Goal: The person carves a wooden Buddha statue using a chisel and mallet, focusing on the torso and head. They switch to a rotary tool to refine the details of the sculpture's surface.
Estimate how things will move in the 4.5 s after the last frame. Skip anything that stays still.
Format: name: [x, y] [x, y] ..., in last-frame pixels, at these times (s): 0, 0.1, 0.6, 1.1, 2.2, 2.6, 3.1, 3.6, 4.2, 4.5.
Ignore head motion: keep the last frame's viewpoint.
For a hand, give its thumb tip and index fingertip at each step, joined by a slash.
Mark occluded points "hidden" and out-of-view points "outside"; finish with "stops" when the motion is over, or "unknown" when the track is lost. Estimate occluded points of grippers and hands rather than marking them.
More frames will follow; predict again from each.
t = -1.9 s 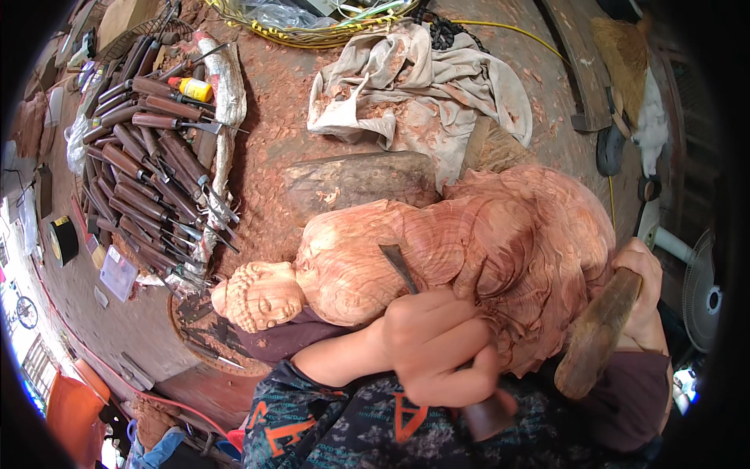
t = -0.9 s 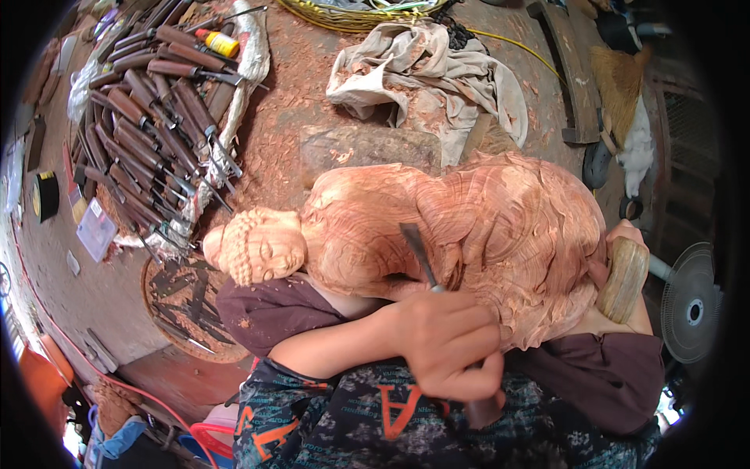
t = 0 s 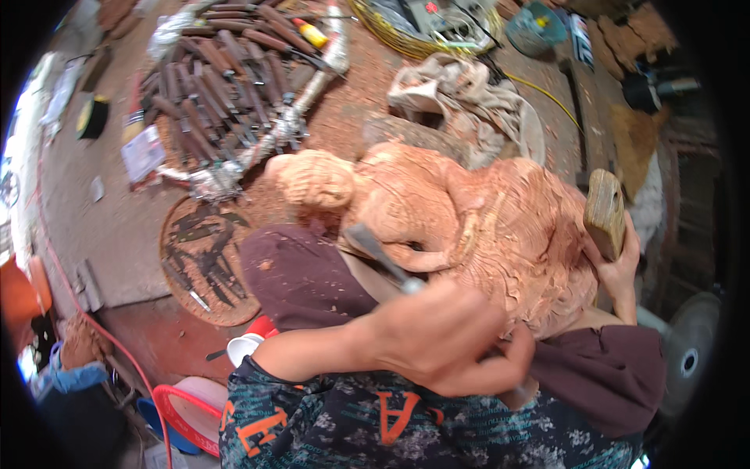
wooden Buddha statue: [457, 223] [464, 219] [466, 222] [461, 220] [465, 231] [464, 233] [465, 231] [465, 228] [475, 228] [475, 228]
flat wooden mallet: [605, 215] [602, 215] [589, 205] [594, 210] [602, 200] [617, 199] [623, 199] [619, 194] [635, 163] [530, 115]
wide-bladed chisel with wooden handle: [445, 314] [361, 276] [217, 60] hidden hidden hidden hidden hidden hidden hidden
flat chisel with wooden handle: hidden hidden hidden [198, 70] [203, 85] [427, 128] [428, 134] [436, 125] [441, 150] [468, 160]
left hand: [489, 322]/[498, 318] [405, 244]/[409, 212] [226, 72]/[219, 53] [214, 57]/[210, 51] [203, 97]/[205, 86] [422, 53]/[420, 18] [433, 83]/[449, 96] [430, 52]/[437, 75] [457, 118]/[471, 127] [506, 149]/[489, 145]
right hand: [584, 239]/[604, 214] [587, 240]/[606, 216] [583, 234]/[598, 210] [585, 240]/[600, 213] [586, 237]/[605, 210] [588, 239]/[614, 209] [591, 239]/[616, 209] [591, 237]/[618, 202] [610, 225]/[626, 172] [628, 166]/[640, 114]

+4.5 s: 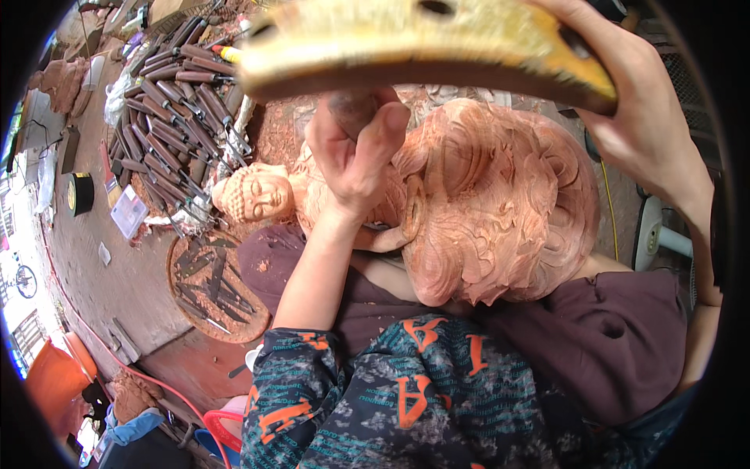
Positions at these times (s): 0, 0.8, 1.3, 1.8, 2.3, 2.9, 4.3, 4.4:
flat wooden mallet: [434, 49] [589, 51] [591, 64] [509, 45] [587, 48] [513, 69] [519, 84] [520, 84]
flat chisel with wooden handle: [361, 129] [339, 95] [373, 91] [304, 77] [401, 97] [332, 92] [267, 127] [276, 126]
left hand: [392, 101]/[389, 102] [340, 69]/[375, 82] [408, 80]/[405, 83] [263, 39]/[338, 47] [440, 93]/[422, 91] [338, 73]/[381, 75] [208, 63]/[231, 90] [215, 68]/[236, 94]
right hand: [582, 64]/outside [587, 100]/[584, 31] [571, 87]/[568, 40] [563, 112]/[551, 50] [559, 86]/[567, 66] [552, 121]/[546, 75] [553, 130]/[549, 87] [553, 131]/[549, 87]

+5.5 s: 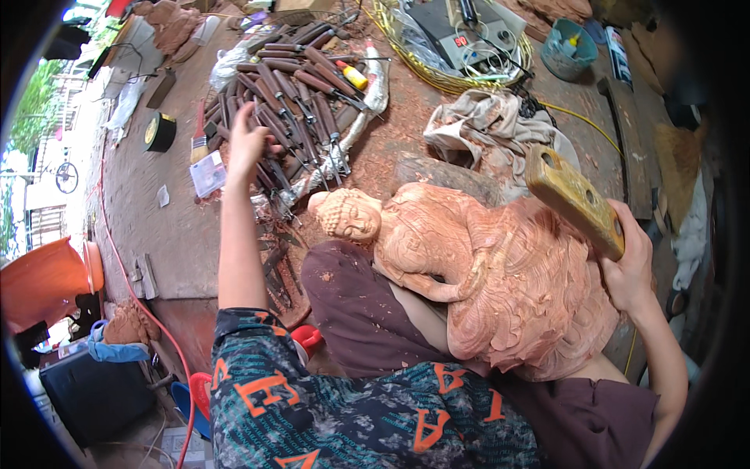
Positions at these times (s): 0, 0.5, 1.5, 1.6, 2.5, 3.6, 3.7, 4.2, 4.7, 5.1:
flat wooden mallet: [574, 202] [580, 200] [583, 194] [582, 193] [569, 203] [557, 390] [557, 391] [553, 385] [553, 387] [558, 393]
narrow chisel with wooden handle: hidden hidden [290, 123] [294, 122] [301, 153] [443, 295] [453, 302] [457, 294] [451, 311] [457, 301]
left hand: [266, 130]/[253, 103] [282, 123]/[264, 102] [297, 115]/[305, 109] [300, 112]/[303, 113] [290, 148]/[297, 98] [481, 375]/[476, 337] [499, 361]/[482, 337] [500, 340]/[490, 320] [492, 351]/[483, 332] [495, 336]/[482, 321]
right hand: [607, 249]/[607, 203] [609, 249]/[608, 204] [609, 245]/[608, 203] [607, 248]/[606, 203] [605, 251]/[605, 208] [593, 319]/[573, 340] [592, 320]/[572, 341] [598, 330]/[585, 329] [589, 329]/[565, 343] [590, 333]/[575, 337]

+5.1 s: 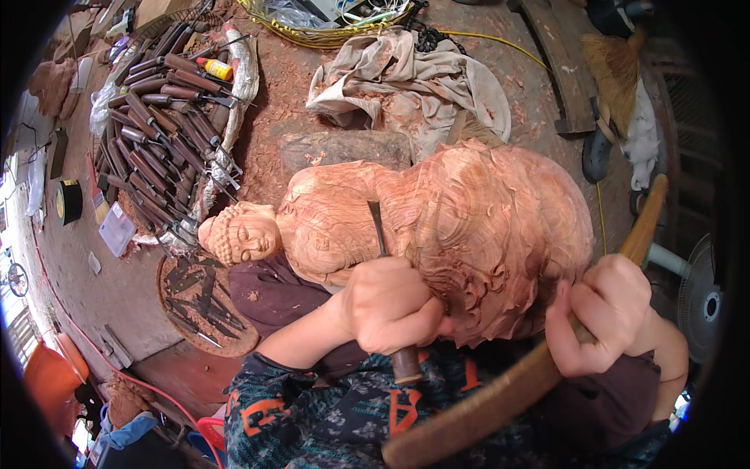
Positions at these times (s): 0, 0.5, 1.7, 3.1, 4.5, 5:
flat wooden mallet: [539, 369] [538, 366] [531, 354] [526, 338] [528, 336] [533, 334]
narrow chisel with wooden handle: [393, 293] [405, 297] [371, 299] [356, 293] [391, 299] [378, 302]
left hand: [449, 318]/[428, 308] [470, 321]/[444, 311] [432, 324]/[410, 311] [424, 326]/[404, 308] [452, 329]/[422, 316] [440, 347]/[422, 323]
right hand: [562, 290]/[545, 307] [563, 292]/[542, 312] [555, 306]/[539, 303] [530, 314]/[518, 315] [543, 303]/[523, 301] [548, 297]/[526, 298]

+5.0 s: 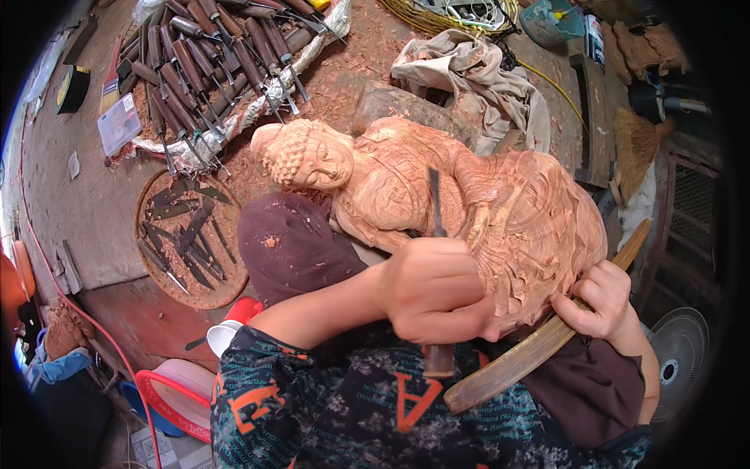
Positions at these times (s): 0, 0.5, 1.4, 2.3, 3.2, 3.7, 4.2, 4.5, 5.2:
flat wooden mallet: [551, 335] [550, 336] [547, 335] [548, 322] [550, 315] [551, 323] [557, 328] stops
narrow chisel with wooden handle: [438, 272] [453, 265] [460, 258] hidden hidden hidden hidden hidden hidden
thin chisel with dark handle: hidden hidden hidden hidden [160, 87] [186, 66] [404, 97] [390, 119] [387, 117]
left hand: [492, 327]/[484, 299] [498, 309]/[490, 296] [504, 294]/[498, 277] [316, 25]/[328, 15] [188, 69]/[184, 72] [191, 72]/[190, 59] [383, 38]/[396, 21] [333, 57]/[412, 70] [378, 61]/[392, 79]

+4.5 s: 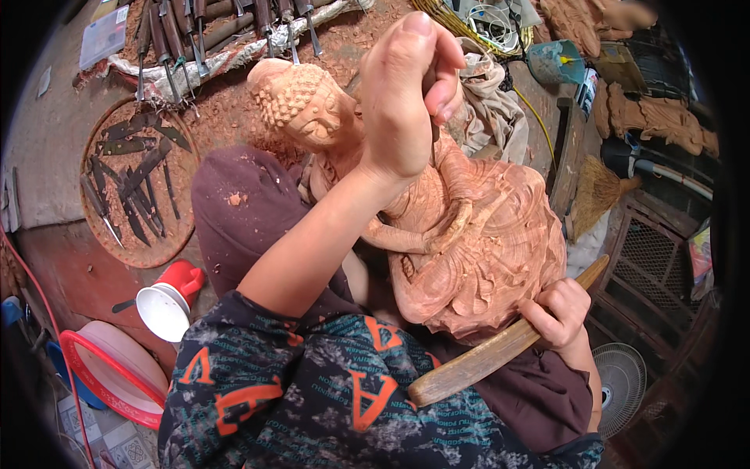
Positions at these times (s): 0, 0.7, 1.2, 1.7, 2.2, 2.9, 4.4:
thin chisel with dark handle: [422, 88] [415, 86] [455, 103] [470, 104] [424, 80] [406, 109] [199, 6]
left hand: [396, 8]/[456, 53] [431, 32]/[433, 53] [471, 45]/[473, 74] [502, 61]/[509, 104] outside/[470, 47] [344, 35]/[436, 81] outside

